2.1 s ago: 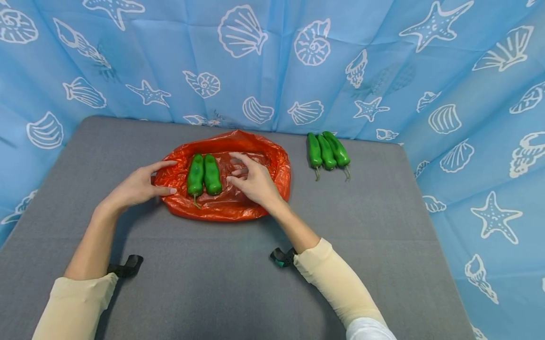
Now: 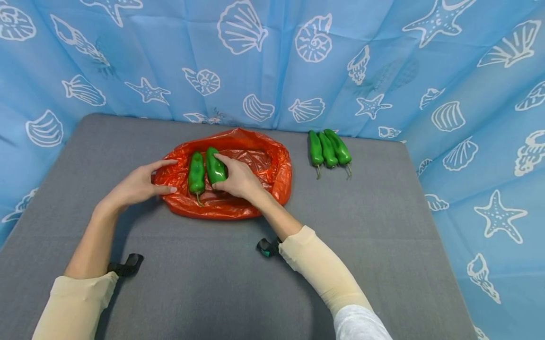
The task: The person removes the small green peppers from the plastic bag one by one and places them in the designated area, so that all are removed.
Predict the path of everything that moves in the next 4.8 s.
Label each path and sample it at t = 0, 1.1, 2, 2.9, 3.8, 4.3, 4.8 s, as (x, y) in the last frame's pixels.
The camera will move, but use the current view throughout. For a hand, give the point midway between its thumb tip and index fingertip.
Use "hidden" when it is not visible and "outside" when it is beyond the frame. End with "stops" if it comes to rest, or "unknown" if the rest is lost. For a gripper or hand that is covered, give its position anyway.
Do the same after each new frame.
green pepper: (215, 169) (246, 155) (283, 161) (313, 176) (327, 184) stops
right hand: (218, 169) (250, 157) (287, 164) (318, 180) (333, 187) (333, 186) (337, 185)

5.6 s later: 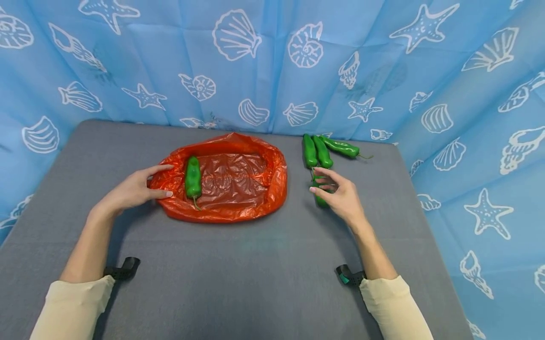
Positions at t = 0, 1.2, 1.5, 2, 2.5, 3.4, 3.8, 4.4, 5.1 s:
green pepper: (193, 178) (193, 178) (193, 178) (193, 178) (193, 178) (192, 180) (193, 178) (194, 176) (205, 172)
right hand: (318, 179) (265, 166) (251, 165) (228, 166) (210, 170) (193, 172) (194, 173) (198, 171) (209, 167)

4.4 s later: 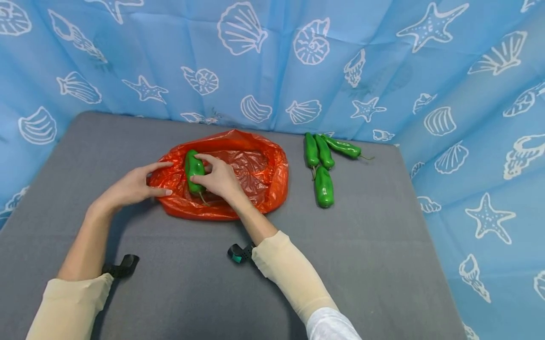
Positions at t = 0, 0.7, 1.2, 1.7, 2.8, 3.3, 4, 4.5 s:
green pepper: (194, 172) (206, 168) (226, 171) (256, 167) (308, 172) (327, 178) (343, 182) (341, 186)
right hand: (198, 167) (210, 163) (230, 166) (261, 165) (316, 166) (335, 172) (350, 177) (348, 181)

